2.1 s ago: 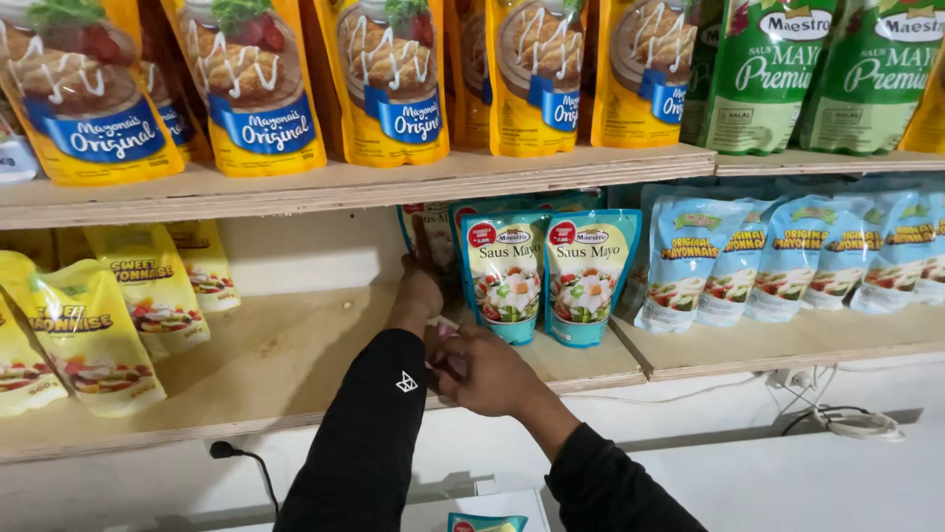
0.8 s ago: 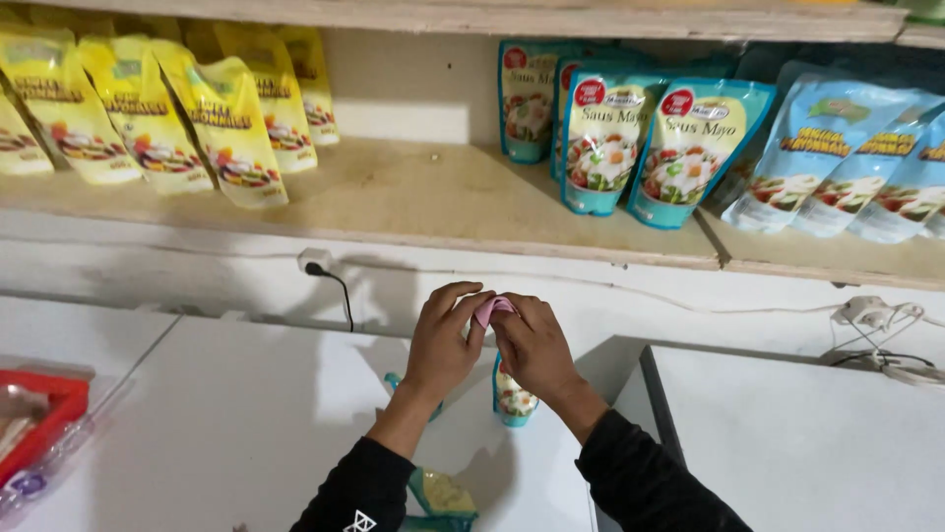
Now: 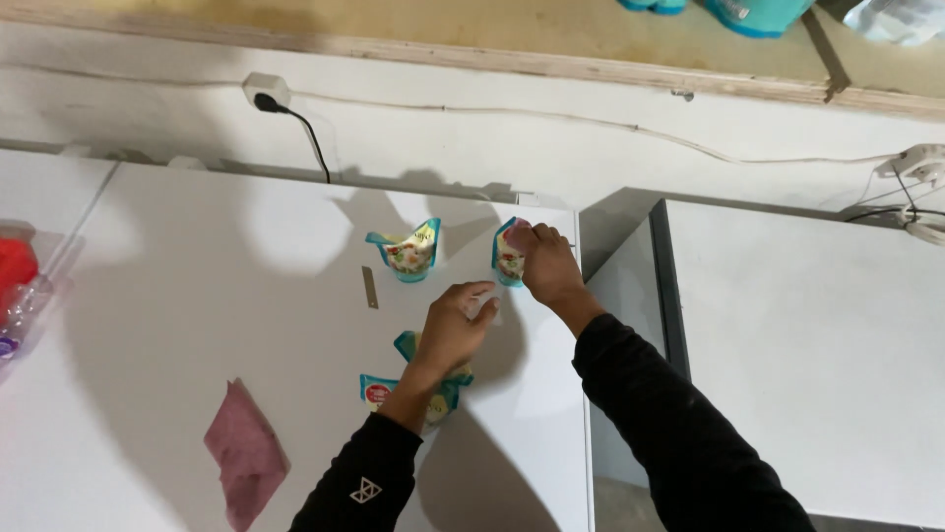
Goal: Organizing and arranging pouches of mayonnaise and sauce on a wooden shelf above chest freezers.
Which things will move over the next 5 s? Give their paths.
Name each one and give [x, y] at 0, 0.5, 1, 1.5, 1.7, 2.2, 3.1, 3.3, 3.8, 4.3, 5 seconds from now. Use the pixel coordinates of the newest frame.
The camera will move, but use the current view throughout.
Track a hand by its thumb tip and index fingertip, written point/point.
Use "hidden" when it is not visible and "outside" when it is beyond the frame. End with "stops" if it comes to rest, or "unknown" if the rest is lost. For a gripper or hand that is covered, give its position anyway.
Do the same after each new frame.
teal Saus Mayo pouch: [509, 254] [482, 321] [473, 317] [439, 291] [416, 286] [382, 266] outside outside outside outside outside
small pink cloth: [520, 236] [496, 253] [400, 344] [448, 281] [465, 259] [488, 327] [594, 75] [596, 20] outside hidden hidden
left hand: [497, 305]/[493, 287] [430, 293]/[479, 292] [432, 349]/[463, 325] [402, 319]/[430, 288] [407, 299]/[416, 275] [398, 312]/[372, 277] [537, 108]/outside [564, 68]/outside outside outside outside
right hand: [530, 257]/[518, 243] [498, 256]/[471, 237] [455, 360]/[400, 349] [459, 351]/[432, 328] [479, 301]/[459, 266] [475, 271]/[472, 262] outside outside outside [535, 32]/[531, 11] [531, 23]/[527, 2]

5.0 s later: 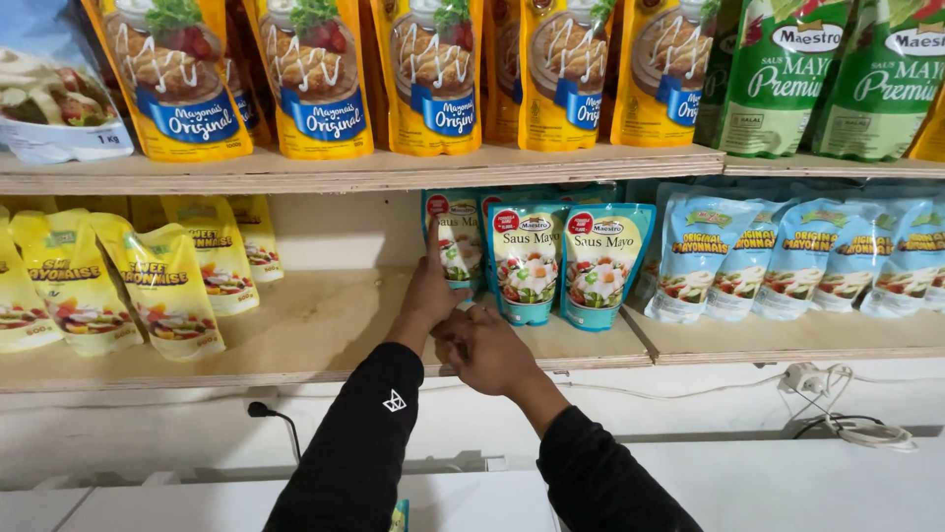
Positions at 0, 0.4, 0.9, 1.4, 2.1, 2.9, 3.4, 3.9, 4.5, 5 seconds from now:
teal Saus Mayo pouch: [455, 242] [459, 238] [436, 209] stops
teal Saus Mayo pouch: [400, 517] [400, 517] [400, 517] outside outside [416, 527] outside outside outside [441, 515]
small pink cloth: hidden hidden hidden outside outside [428, 491] outside outside [426, 514] outside
left hand: [471, 287]/[432, 219] [472, 288]/[431, 224] [452, 353]/[453, 331] outside/[372, 516] [399, 513]/outside [407, 506]/outside [353, 492]/[365, 523] [344, 514]/[398, 513] outside outside/[443, 492]
right hand: [441, 353]/[439, 340] [446, 351]/[445, 339] [467, 372]/[455, 382] outside [417, 518]/[399, 488] [428, 506]/[419, 476] [472, 485]/[414, 516] [440, 509]/[422, 530] [428, 503]/[409, 496] [439, 474]/[451, 500]

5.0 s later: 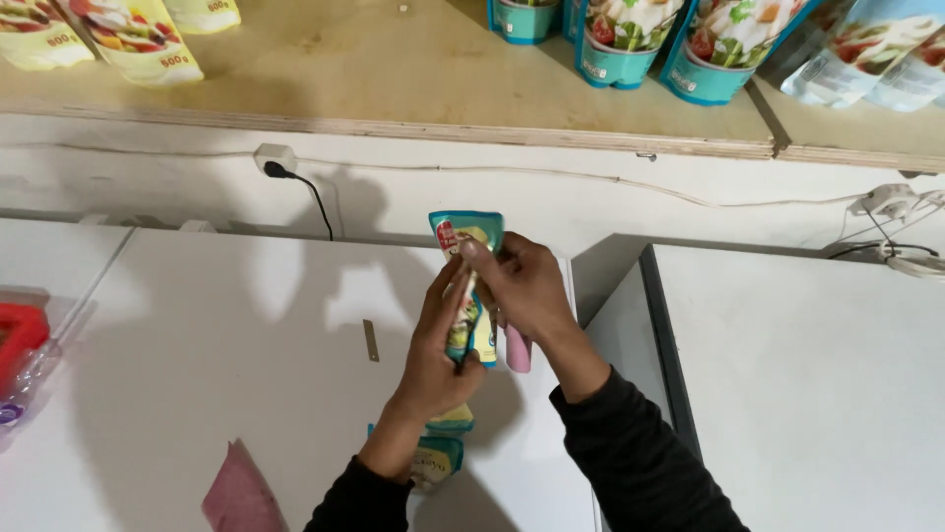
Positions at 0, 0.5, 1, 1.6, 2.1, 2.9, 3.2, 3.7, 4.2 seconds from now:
teal Saus Mayo pouch: [470, 288] [470, 236] outside outside outside outside outside stops
teal Saus Mayo pouch: [452, 418] [452, 418] [452, 418] [452, 418] [452, 418] [452, 418] [452, 418] [452, 418] [425, 389]
small pink cloth: [517, 347] [587, 286] [701, 33] hidden hidden hidden [518, 56] [464, 337] [496, 432]
left hand: [477, 357]/[472, 264] [528, 287]/[408, 214] [519, 101]/outside [515, 42]/outside [485, 19]/outside [539, 24]/outside [511, 158]/[495, 94] [433, 383]/[415, 350] [424, 389]/[416, 405]
right hand: [468, 245]/[480, 273] [494, 182]/[497, 209] outside outside outside outside [522, 55]/outside [461, 331]/[448, 314] [445, 403]/[446, 380]

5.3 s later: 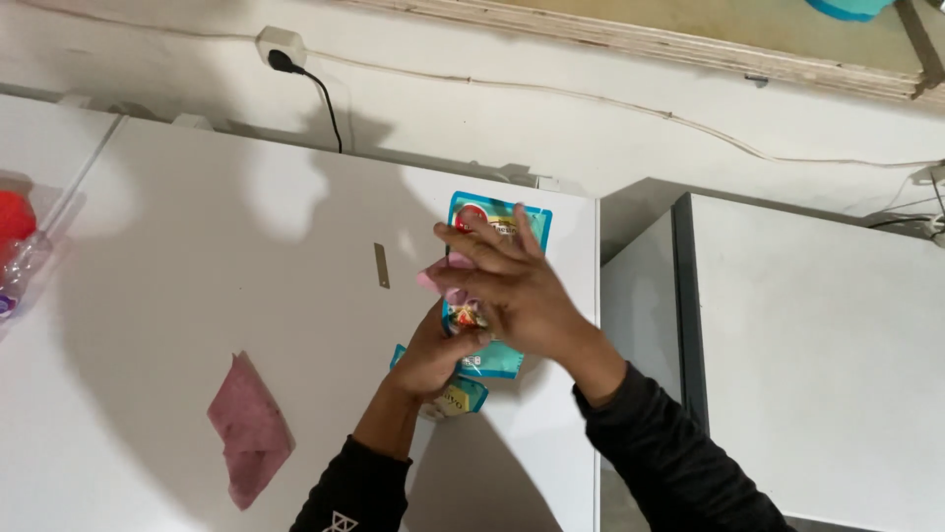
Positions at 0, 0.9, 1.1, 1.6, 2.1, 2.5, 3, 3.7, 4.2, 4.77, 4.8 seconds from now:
teal Saus Mayo pouch: [492, 285] [454, 255] [485, 277] [489, 178] outside outside outside outside outside outside outside
small pink cloth: [444, 275] [512, 296] [564, 249] [594, 152] outside outside outside outside outside stops
left hand: [492, 345]/[489, 307] [427, 253]/[459, 240] [458, 291]/[469, 259] [425, 161]/[451, 139] [563, 26]/outside outside outside outside outside outside outside
right hand: [463, 287]/[434, 284] [505, 299]/[483, 295] [532, 226]/[529, 217] [579, 86]/[552, 93] outside outside outside outside outside outside outside

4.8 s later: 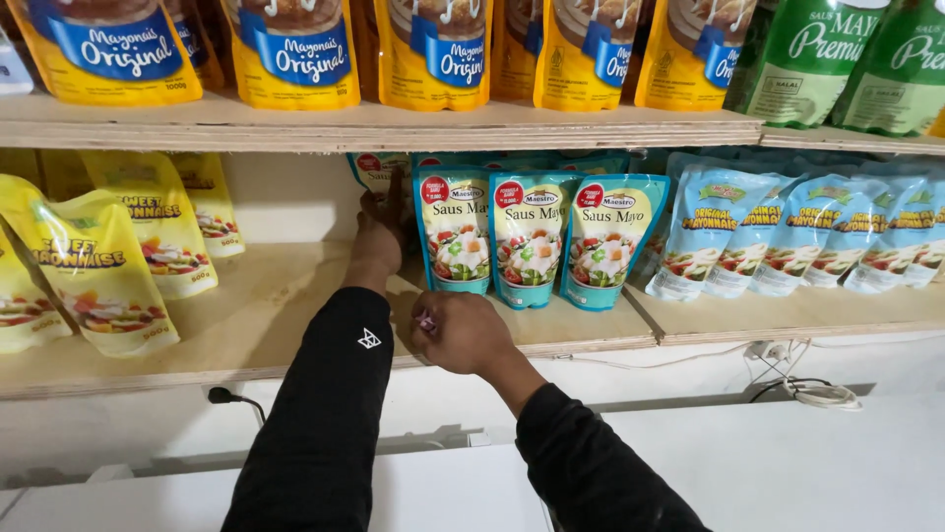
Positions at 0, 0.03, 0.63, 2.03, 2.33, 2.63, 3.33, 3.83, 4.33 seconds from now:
teal Saus Mayo pouch: [381, 192] [380, 191] [386, 199] hidden hidden hidden hidden hidden [393, 227]
small pink cloth: [427, 321] [425, 320] [430, 320] outside outside outside hidden hidden [429, 513]
left hand: [405, 220]/[377, 191] [404, 219]/[379, 192] [406, 270]/[391, 224] outside outside outside outside outside outside/[303, 514]
right hand: [415, 335]/[420, 319] [415, 335]/[420, 319] [413, 331]/[419, 316] outside outside outside outside outside [446, 516]/[409, 509]

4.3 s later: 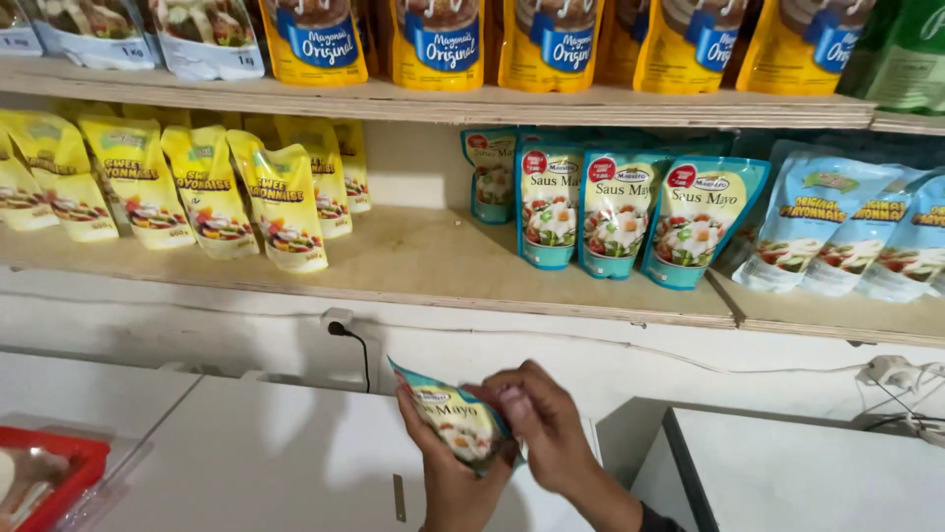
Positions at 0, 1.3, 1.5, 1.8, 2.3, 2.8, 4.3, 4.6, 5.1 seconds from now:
teal Saus Mayo pouch: [455, 420] [480, 174] [474, 174] [475, 170] [494, 177] [485, 187] stops
small pink cloth: [499, 396] [542, 347] [544, 348] [545, 348] [550, 348] [543, 346] [531, 339] [466, 314] [356, 225]
yellow sweet mayonnaise pouch: [283, 205] [283, 205] [283, 205] [283, 205] [283, 205] [283, 205] [293, 208] [350, 218] [370, 201]
left hand: [508, 452]/[404, 393] [510, 199]/[451, 156] [500, 200]/[446, 157] [499, 193]/[444, 149] [524, 201]/[473, 155] [496, 280]/[488, 262] [331, 247]/[266, 209] [383, 249]/[344, 224] [390, 249]/[372, 210]
right hand: [512, 397]/[483, 393] [529, 292]/[544, 290] [530, 292]/[545, 289] [532, 290]/[546, 288] [535, 291]/[551, 288] [524, 287]/[541, 288] [514, 283]/[530, 284] [466, 245]/[480, 252] [360, 230]/[347, 183]

